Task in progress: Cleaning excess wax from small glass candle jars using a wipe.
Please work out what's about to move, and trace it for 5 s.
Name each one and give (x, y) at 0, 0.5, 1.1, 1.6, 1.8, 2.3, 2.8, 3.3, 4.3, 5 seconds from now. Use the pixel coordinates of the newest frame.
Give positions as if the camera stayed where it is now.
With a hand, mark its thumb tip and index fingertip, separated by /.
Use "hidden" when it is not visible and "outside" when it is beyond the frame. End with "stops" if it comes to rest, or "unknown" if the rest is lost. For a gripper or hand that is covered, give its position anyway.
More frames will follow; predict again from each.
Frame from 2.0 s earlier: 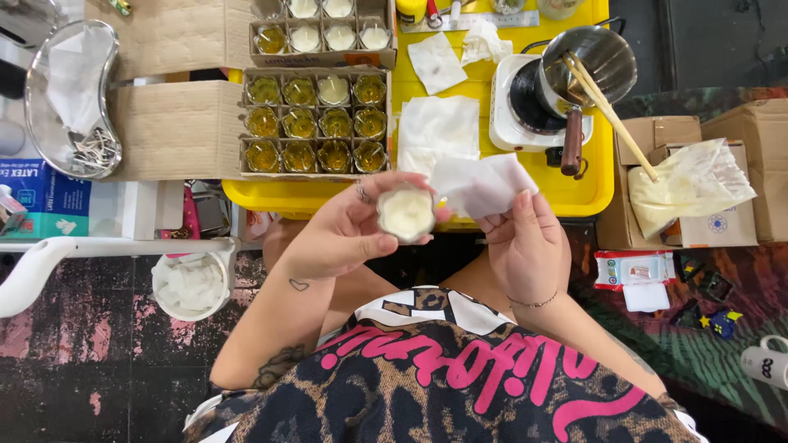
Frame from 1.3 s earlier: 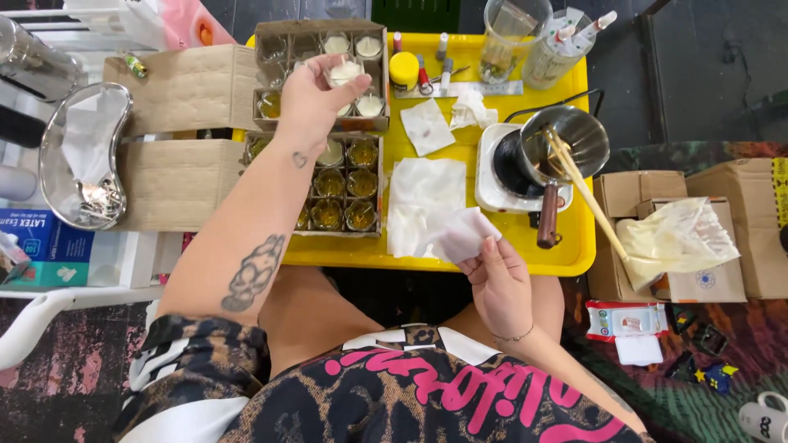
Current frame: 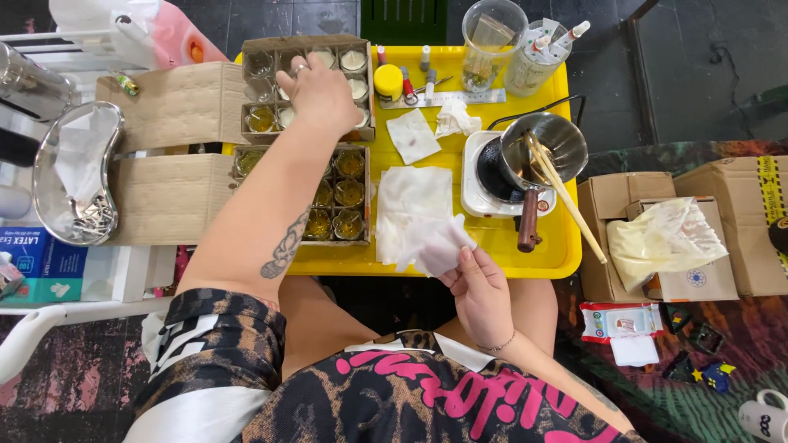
white wipe: (437, 244) (442, 243) (440, 246) (440, 244) (446, 242) (453, 225) (447, 228) (447, 235) (447, 240) (451, 241)
small glass jar of white wax: (362, 117) hidden hidden (361, 168) (384, 204) (413, 230) (403, 239) (405, 241) (399, 244) (396, 255)
left hand: (354, 121)/(331, 98) (362, 129)/(337, 99) (361, 106)/(315, 75) (356, 172)/(361, 150) (385, 215)/(372, 157) (430, 251)/(400, 211) (425, 257)/(398, 221) (426, 264)/(387, 214) (418, 268)/(372, 212) (392, 275)/(368, 197)
right hand: (467, 254)/(451, 243) (471, 253)/(455, 243) (469, 255)/(451, 243) (469, 251)/(456, 246) (477, 247)/(460, 230) (477, 241)/(459, 212) (479, 239)/(459, 216) (483, 237)/(462, 216) (486, 236)/(459, 212) (498, 243)/(469, 217)

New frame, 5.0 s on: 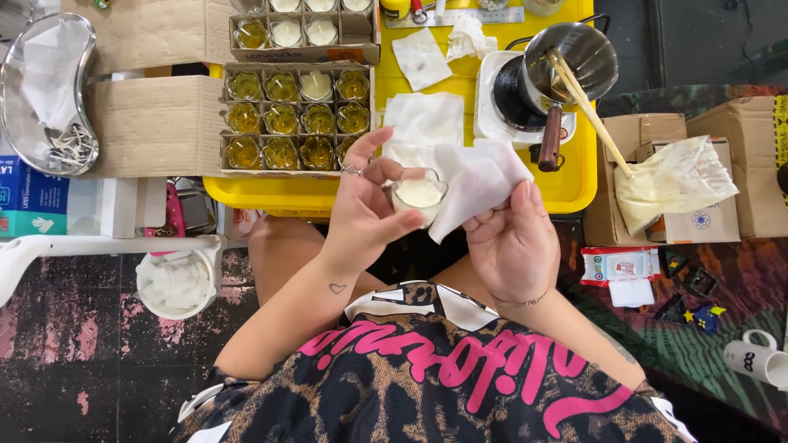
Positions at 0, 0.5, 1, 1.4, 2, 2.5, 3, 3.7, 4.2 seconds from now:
white wipe: (478, 182) (494, 181) (493, 187) (486, 185) (482, 195) (483, 205) (481, 179) (474, 184) (470, 193)
small glass jar of white wax: (419, 196) (412, 202) (424, 194) (433, 190) (427, 189) (424, 188) (436, 176) (426, 181) (420, 179)
left hand: (418, 217)/(387, 132) (381, 199)/(401, 137) (410, 220)/(390, 131) (437, 230)/(382, 158) (435, 226)/(378, 171) (436, 225)/(376, 179) (446, 205)/(415, 176) (445, 202)/(354, 129) (451, 209)/(339, 107)
right hand: (531, 184)/(498, 156) (544, 199)/(524, 163) (525, 218)/(509, 178) (512, 217)/(493, 183) (509, 218)/(491, 183) (528, 208)/(514, 176) (517, 193)/(495, 158) (493, 213)/(482, 178) (481, 223)/(473, 188)

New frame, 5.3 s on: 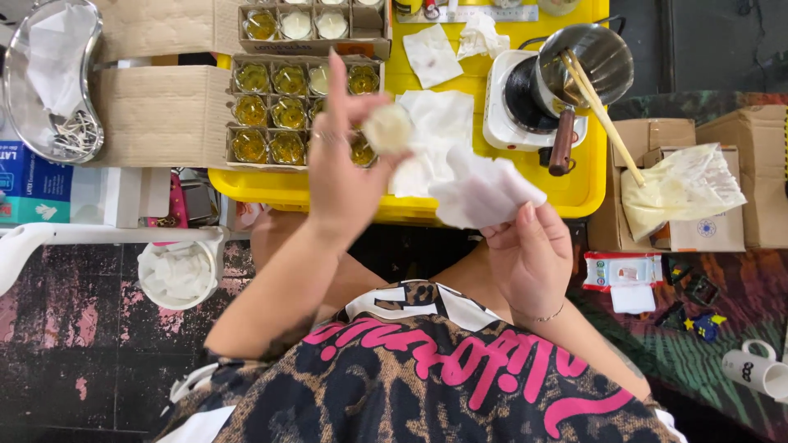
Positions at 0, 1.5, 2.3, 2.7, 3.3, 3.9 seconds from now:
white wipe: (484, 191) (439, 191) (443, 182) (432, 206) (450, 194) (460, 207)
small glass jar of white wax: (388, 129) (373, 36) stops
left hand: (418, 150)/(329, 64) (371, 135)/(417, 157) (383, 172)/(399, 167) (401, 176)/(414, 158) (345, 45)/(307, 30) (350, 51)/(321, 23)
right hand: (526, 209)/(507, 174) (476, 176)/(452, 147) (495, 169)/(483, 150) (463, 190)/(434, 178) (479, 180)/(463, 172) (487, 188)/(483, 188)

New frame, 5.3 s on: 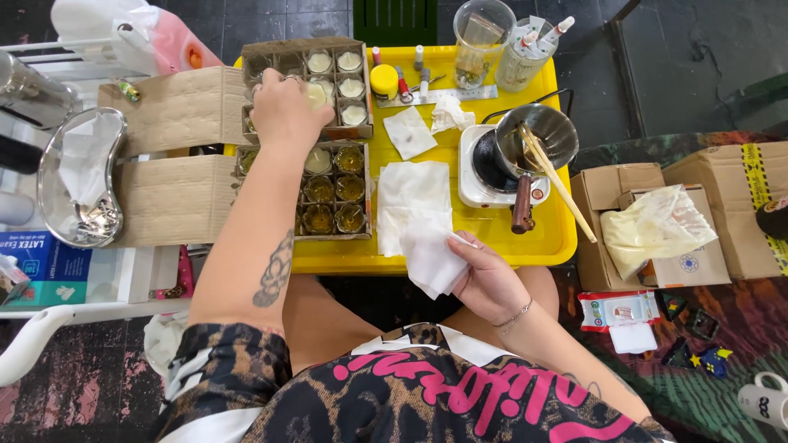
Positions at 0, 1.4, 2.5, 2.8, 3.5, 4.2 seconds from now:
white wipe: (432, 256) (454, 251) (451, 251) (443, 255) (446, 257) (450, 262)
small glass jar of white wax: (316, 94) (413, 243) (407, 238) (397, 234) (399, 246) (400, 241)
left hand: (327, 113)/(302, 94) (414, 256)/(418, 227) (411, 248)/(416, 227) (402, 242)/(413, 220) (410, 261)/(406, 221) (406, 254)/(409, 218)
right hand: (456, 239)/(443, 235) (470, 247)/(476, 200) (460, 263)/(494, 207) (458, 270)/(491, 218) (455, 273)/(499, 228) (470, 275)/(512, 214)

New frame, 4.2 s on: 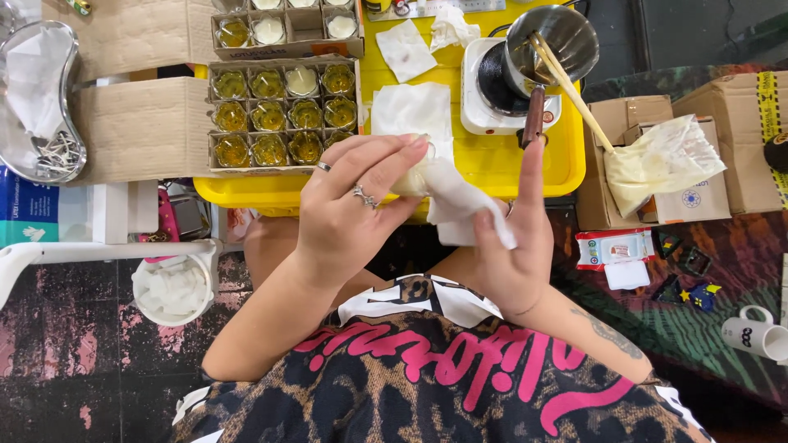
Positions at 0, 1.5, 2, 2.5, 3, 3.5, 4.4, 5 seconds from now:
white wipe: (462, 201) (483, 185) (485, 199) (483, 195) (479, 206) (484, 208) (488, 196) (475, 181)
small glass jar of white wax: (414, 172) (428, 176) (423, 175) (424, 184) (426, 183) (424, 178) (425, 169) (421, 158)
left hand: (414, 192)/(421, 147) (444, 203)/(418, 147) (442, 199)/(414, 142) (439, 206)/(423, 151) (437, 207)/(435, 160) (429, 195)/(432, 157) (431, 189)/(420, 148) (432, 185)/(407, 142)
right hand: (484, 215)/(537, 145) (502, 199)/(568, 145) (515, 199)/(574, 134) (510, 187)/(547, 116) (507, 179)/(489, 131) (508, 175)/(482, 135) (517, 169)/(486, 129) (497, 174)/(499, 124)

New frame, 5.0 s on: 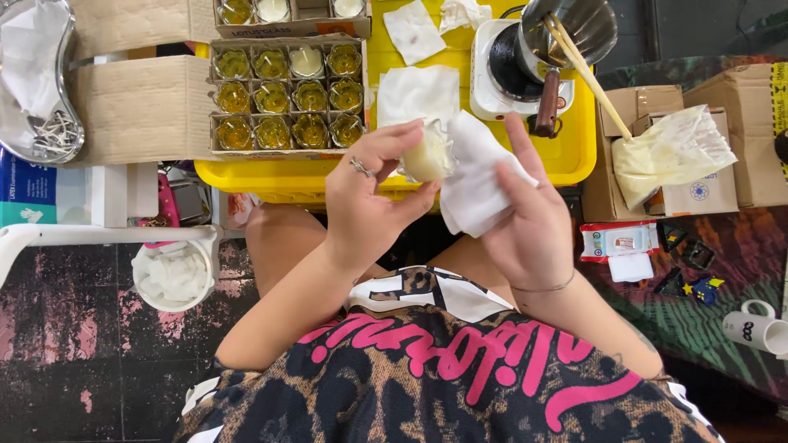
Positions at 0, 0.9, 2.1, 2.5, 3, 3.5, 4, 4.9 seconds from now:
white wipe: (480, 175) (474, 181) (479, 191) (476, 178) (468, 178) (463, 181) (461, 186) (470, 194)
small glass jar of white wax: (426, 151) (420, 166) (400, 164) (402, 179) (395, 163) (324, 73) (329, 83) (287, 3)
left hand: (437, 179)/(412, 134) (417, 183)/(422, 169) (416, 191)/(372, 162) (372, 190)/(395, 165) (361, 166)/(399, 146) (328, 80)/(323, 45) (287, 86)/(363, 74) (305, 23)/outside
right hand: (504, 168)/(507, 115) (495, 180)/(523, 108) (523, 178)/(517, 122) (524, 169)/(515, 116) (524, 159)/(491, 120) (512, 157)/(479, 116) (508, 160)/(475, 122) (512, 169)/(478, 135)

